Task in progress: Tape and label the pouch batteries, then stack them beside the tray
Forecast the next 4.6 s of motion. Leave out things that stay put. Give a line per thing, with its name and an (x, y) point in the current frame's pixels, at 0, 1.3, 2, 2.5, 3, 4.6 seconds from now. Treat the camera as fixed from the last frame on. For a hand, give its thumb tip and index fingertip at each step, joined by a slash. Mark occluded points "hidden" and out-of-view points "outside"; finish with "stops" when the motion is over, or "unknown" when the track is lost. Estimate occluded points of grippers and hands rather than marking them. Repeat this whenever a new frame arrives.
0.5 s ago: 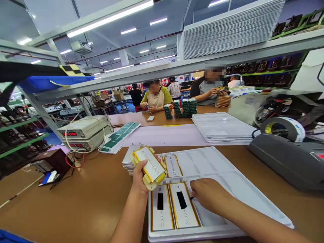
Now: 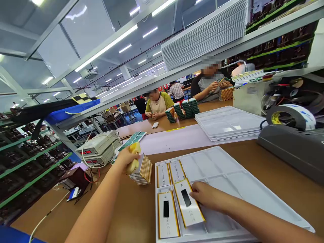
yellow plastic battery jig: (133, 158) (162, 183) (159, 184) (161, 187) (158, 188) (134, 155)
pouch battery with black pad: (188, 202) (173, 170) (161, 179) (162, 182) (159, 182) hidden
white pouch battery with yellow edges: (177, 170) (177, 170) (177, 170) (177, 168) (176, 167) (140, 158)
thin black stick tool: hidden hidden (184, 170) hidden hidden (195, 179)
left hand: (140, 156)/(135, 150) (153, 169)/(168, 166) (149, 169)/(163, 171) (150, 175)/(162, 179) (145, 172)/(160, 175) (141, 153)/(135, 144)
right hand: (192, 196)/(191, 200) (173, 168)/(174, 172) (187, 167)/(188, 169) unknown

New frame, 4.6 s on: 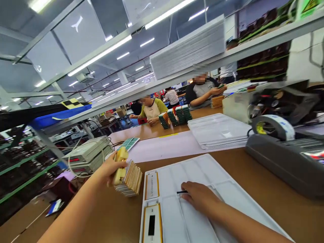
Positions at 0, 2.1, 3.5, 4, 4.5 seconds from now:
yellow plastic battery jig: (119, 167) hidden (153, 201) (145, 195) (143, 195)
white pouch battery with yellow edges: (127, 170) (120, 174) stops
pouch battery with black pad: (152, 225) (152, 225) (161, 186) (152, 188) (150, 186)
white pouch battery with yellow edges: (151, 185) (151, 185) (151, 185) (151, 185) (159, 180)
thin black stick tool: (183, 192) (189, 195) hidden (171, 183) hidden
right hand: (184, 195)/(183, 194) (195, 194)/(197, 200) (160, 182)/(166, 183) (173, 181)/(174, 183) (164, 173)/(166, 176)

